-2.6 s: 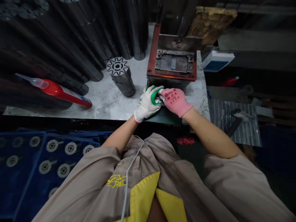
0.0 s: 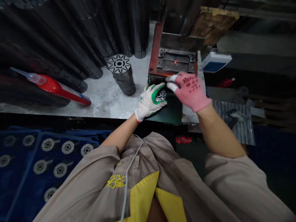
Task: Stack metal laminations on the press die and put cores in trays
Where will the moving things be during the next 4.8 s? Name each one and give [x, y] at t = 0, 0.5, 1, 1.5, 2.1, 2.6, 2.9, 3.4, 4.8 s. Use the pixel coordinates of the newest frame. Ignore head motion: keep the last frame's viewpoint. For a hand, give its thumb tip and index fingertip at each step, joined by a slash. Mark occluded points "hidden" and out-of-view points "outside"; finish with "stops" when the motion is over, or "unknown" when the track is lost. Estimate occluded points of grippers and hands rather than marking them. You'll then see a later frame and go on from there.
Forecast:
small gray metal plate: hidden [175, 63] [164, 85] hidden hidden hidden hidden hidden hidden
left hand: [168, 103]/[164, 84] [167, 99]/[165, 85] [169, 100]/[164, 85] [166, 103]/[163, 85] [163, 102]/[165, 87] [165, 97]/[164, 87] [167, 101]/[164, 86] [166, 100]/[166, 88] [166, 105]/[167, 87]
right hand: [169, 83]/[168, 82] [163, 89]/[164, 86] [168, 84]/[167, 83] [178, 71]/[179, 69] [162, 97]/[158, 100] [166, 69]/[176, 68] [168, 90]/[165, 88] [165, 95]/[163, 94] [166, 98]/[163, 96]

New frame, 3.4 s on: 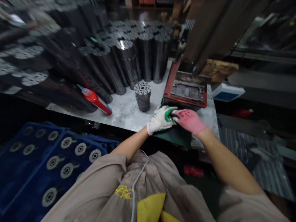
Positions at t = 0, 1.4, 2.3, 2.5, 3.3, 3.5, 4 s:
slotted metal rotor core: [170, 118] [171, 118] [179, 122] [177, 118] [178, 119] [181, 118] [176, 120]
left hand: [177, 120]/[178, 110] [176, 125]/[178, 109] [179, 113]/[179, 107] [171, 109]/[172, 108] [184, 123]/[185, 111] [187, 123]/[188, 108] [184, 125]/[184, 113]
right hand: [176, 116]/[174, 115] [176, 119]/[174, 117] [171, 127]/[184, 110] [167, 125]/[176, 106] [188, 122]/[188, 114] stops

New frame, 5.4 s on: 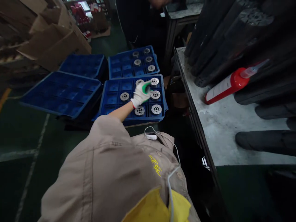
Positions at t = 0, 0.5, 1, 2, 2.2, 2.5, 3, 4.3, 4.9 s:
slotted metal rotor core: [147, 90] [138, 87] [129, 85] hidden hidden hidden hidden hidden hidden
slotted metal rotor core: outside outside outside [263, 190] [260, 184] [265, 186] [262, 187] [265, 188] [259, 185]

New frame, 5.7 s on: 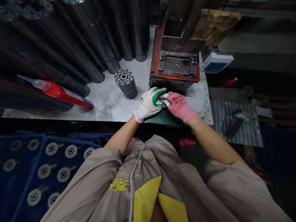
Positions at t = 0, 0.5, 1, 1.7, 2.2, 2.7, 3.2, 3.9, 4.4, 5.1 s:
small gray metal plate: hidden hidden hidden hidden hidden hidden hidden [177, 65] [177, 65] [163, 88]
left hand: [166, 105]/[165, 90] [166, 97]/[164, 89] [170, 104]/[165, 89] [168, 104]/[165, 90] [167, 97]/[165, 89] [170, 104]/[164, 89] [169, 105]/[166, 90] [165, 103]/[166, 91] [167, 99]/[165, 90] [169, 104]/[163, 89]
right hand: [166, 99]/[162, 98] [166, 75]/[175, 70] [165, 96]/[164, 97] [163, 99]/[162, 98] [169, 75]/[176, 70] [167, 97]/[165, 96] [170, 72]/[175, 71] [166, 102]/[162, 102] [166, 81]/[170, 76] [167, 88]/[166, 87]

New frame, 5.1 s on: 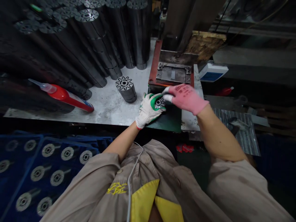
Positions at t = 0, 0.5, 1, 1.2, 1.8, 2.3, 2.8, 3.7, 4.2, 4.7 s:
small gray metal plate: [173, 75] [159, 100] hidden hidden hidden hidden hidden hidden hidden hidden
right hand: [164, 95]/[163, 93] [162, 101]/[162, 100] [163, 86]/[168, 81] [164, 78]/[173, 77] [167, 89]/[167, 87] [165, 101]/[162, 100] [162, 88]/[167, 84] [166, 78]/[175, 76] [162, 106]/[159, 109] [164, 78]/[173, 75]

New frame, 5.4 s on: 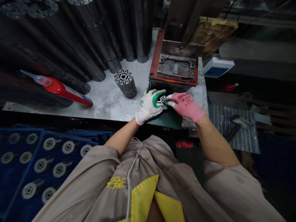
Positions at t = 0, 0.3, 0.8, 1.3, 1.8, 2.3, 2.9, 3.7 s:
small gray metal plate: hidden hidden hidden hidden hidden [175, 68] [159, 101] hidden
left hand: [169, 107]/[164, 92] [169, 107]/[165, 91] [166, 106]/[164, 91] [164, 106]/[165, 91] [166, 101]/[164, 90] [169, 106]/[165, 90] [166, 107]/[165, 91] [165, 102]/[165, 90]

